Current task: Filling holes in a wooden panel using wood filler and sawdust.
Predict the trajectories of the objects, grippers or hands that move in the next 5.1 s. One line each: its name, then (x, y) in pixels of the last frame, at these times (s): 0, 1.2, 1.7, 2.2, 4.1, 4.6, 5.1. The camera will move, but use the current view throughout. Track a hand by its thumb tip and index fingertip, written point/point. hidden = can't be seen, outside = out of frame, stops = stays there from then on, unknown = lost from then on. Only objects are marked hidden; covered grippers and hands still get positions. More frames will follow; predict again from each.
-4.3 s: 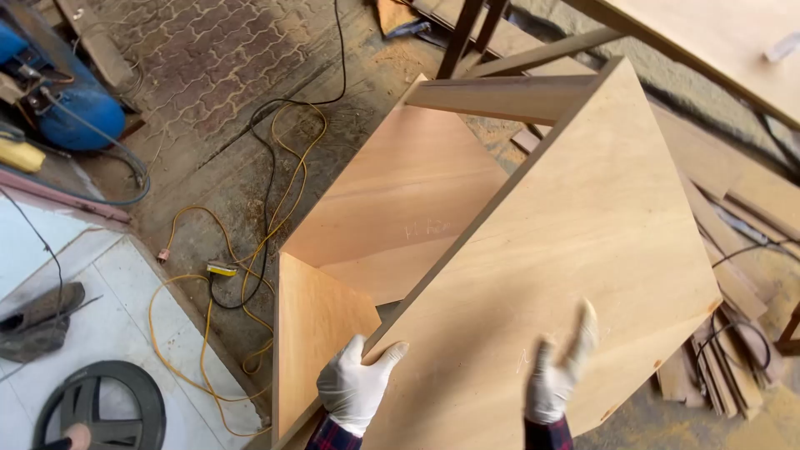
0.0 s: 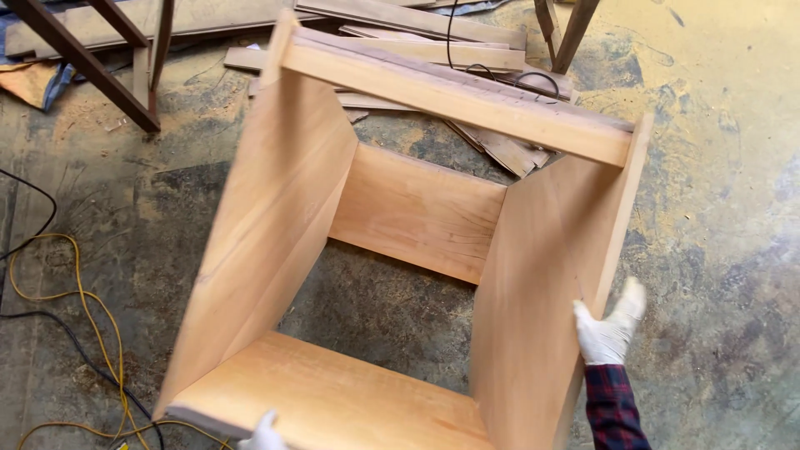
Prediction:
wooden cabinet frame: (406, 262) (514, 264) (497, 260) (478, 293) (449, 301) (461, 316) (491, 313)
right hand: (577, 306)/(625, 276) (474, 377)/(484, 386) (392, 352)/(410, 354) (319, 447)/(328, 442) unknown

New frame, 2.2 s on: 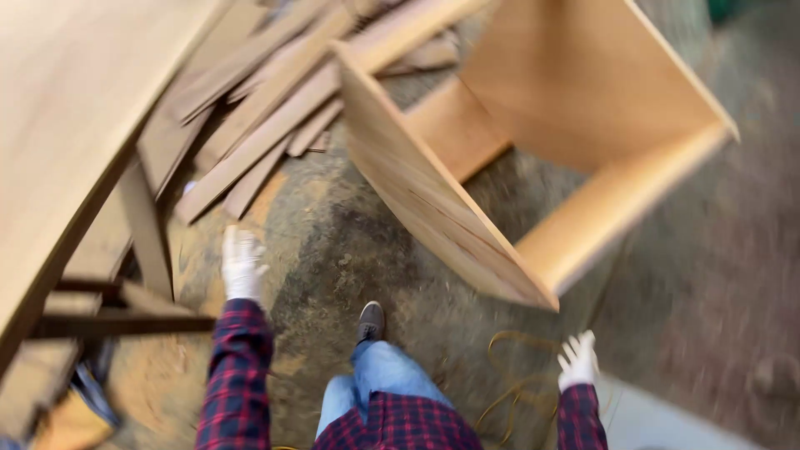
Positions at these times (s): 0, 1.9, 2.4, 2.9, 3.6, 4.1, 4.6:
wooden cabinet frame: (525, 150) (513, 180) (523, 183) (529, 161) (505, 149) (503, 159) (542, 195)
left hand: (244, 240)/(234, 229) (352, 69)/(362, 77) (405, 50)/(394, 62) (441, 36)/(422, 57) (443, 20)/(418, 37) (439, 23)/(410, 41) (329, 115)/(335, 138)

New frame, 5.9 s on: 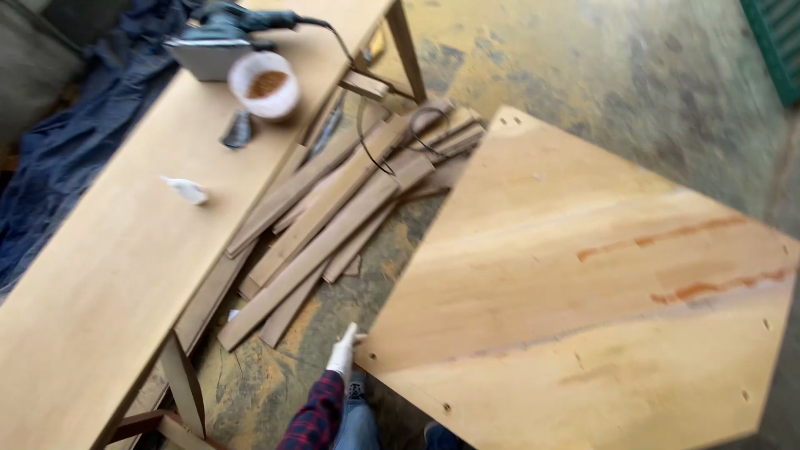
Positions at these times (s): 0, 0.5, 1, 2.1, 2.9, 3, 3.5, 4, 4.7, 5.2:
wooden cabinet frame: (581, 300) (539, 274) (564, 224) stops
plastic tub of sawdust: (265, 86) (265, 86) (265, 86) (517, 262) (479, 290) (479, 290) (479, 290) (479, 290) (499, 238) (492, 241)
small white glue bottle: (188, 190) (188, 190) (188, 190) (306, 323) (321, 417) (322, 429) (376, 338) (398, 342) (401, 336) (405, 337)
blue-grey scraper: (238, 130) (238, 130) (238, 130) (238, 130) (254, 119) (257, 138) (501, 238) (497, 286) stops
left hand: (353, 323)/(369, 334) (350, 322)/(364, 329) (231, 180)/(176, 176) (288, 304)/(279, 295) (319, 409)/(307, 394) (314, 412)/(303, 397) (370, 331)/(358, 322) (396, 345)/(380, 333) (387, 338)/(382, 337) (389, 338)/(383, 344)

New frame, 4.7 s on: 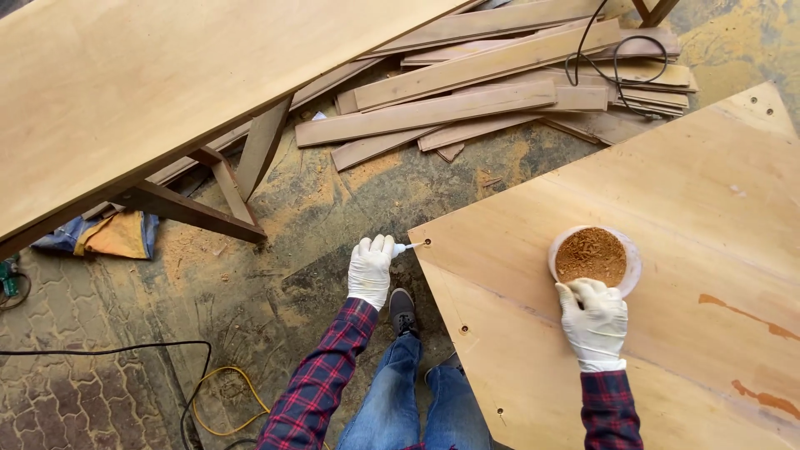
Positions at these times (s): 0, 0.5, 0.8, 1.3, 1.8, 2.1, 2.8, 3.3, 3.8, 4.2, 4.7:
small white glue bottle: (396, 250) (394, 253) (395, 253) (396, 250) (390, 271) (387, 302) (390, 302) (391, 304) (421, 327) (424, 325) (430, 323)
left hand: (394, 250)/(390, 246) (396, 252)/(387, 252) (396, 251)/(387, 250) (397, 249)/(389, 251) (402, 277)/(393, 261) (401, 307)/(393, 291) (403, 308)/(395, 291) (404, 308)/(396, 292) (418, 334)/(419, 314) (422, 325)/(419, 314) (429, 322)/(422, 320)
right hand: (568, 285)/(575, 283) (579, 257)/(583, 242) (569, 261)/(579, 235) (588, 251)/(592, 242) (473, 261)/(469, 253) (436, 256)/(430, 249) (438, 258)/(425, 251) (441, 256)/(437, 250) (493, 317)/(492, 310) stops

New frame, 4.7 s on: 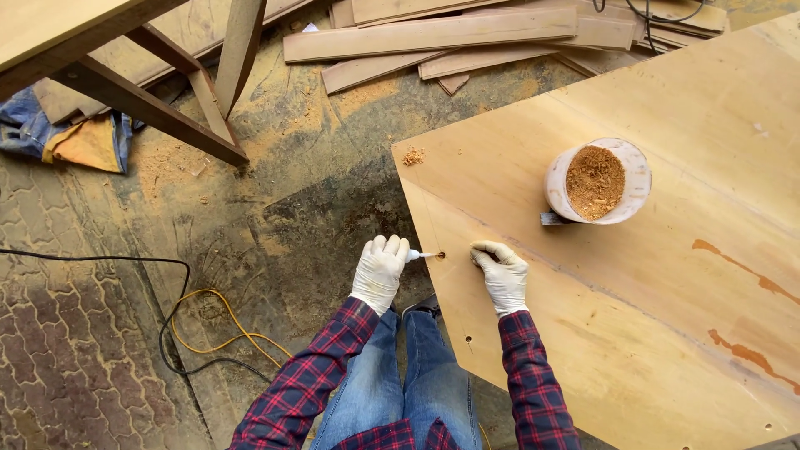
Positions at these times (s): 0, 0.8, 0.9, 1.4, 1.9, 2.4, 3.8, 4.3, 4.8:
small white glue bottle: (410, 255) (389, 267) (394, 277) (385, 271) (382, 270) (391, 270) (393, 274) (415, 327) (426, 329)
left hand: (410, 254)/(402, 251) (399, 276)/(392, 257) (404, 286)/(397, 267) (398, 279)/(390, 260) (394, 276)/(387, 260) (405, 275)/(398, 260) (406, 282)/(400, 265) (419, 335)/(412, 314) (416, 336)/(416, 314)
right hand: (475, 252)/(475, 245) (453, 266)/(447, 259) (450, 269)/(442, 261) (455, 270)/(437, 256) (614, 177)/(623, 159) (600, 176)/(604, 169) (580, 197)/(589, 174) (585, 155)/(587, 146) (598, 151)/(601, 139)

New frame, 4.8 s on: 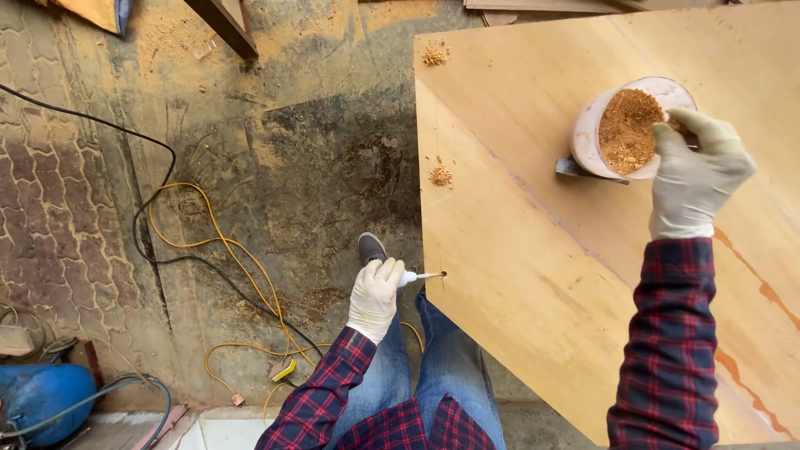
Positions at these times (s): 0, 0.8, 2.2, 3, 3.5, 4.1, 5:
small white glue bottle: (406, 278) (410, 278) (384, 285) (389, 311) (391, 305) (387, 297) (359, 312)
blue-grey scraper: (574, 167) (574, 167) (574, 167) (577, 168) (468, 290) (459, 293) (434, 296)
left hand: (394, 282)/(400, 260) (406, 277)/(403, 273) (397, 289)/(388, 273) (403, 314)/(394, 297) (406, 309)/(396, 292) (403, 305)/(397, 290) (376, 316)/(367, 301)
right hand: (654, 132)/(663, 118) (528, 248)/(533, 236) (553, 225)/(551, 217) (582, 180)/(577, 161) (484, 289)/(477, 282) (463, 293)/(463, 274) (442, 275)/(444, 267)

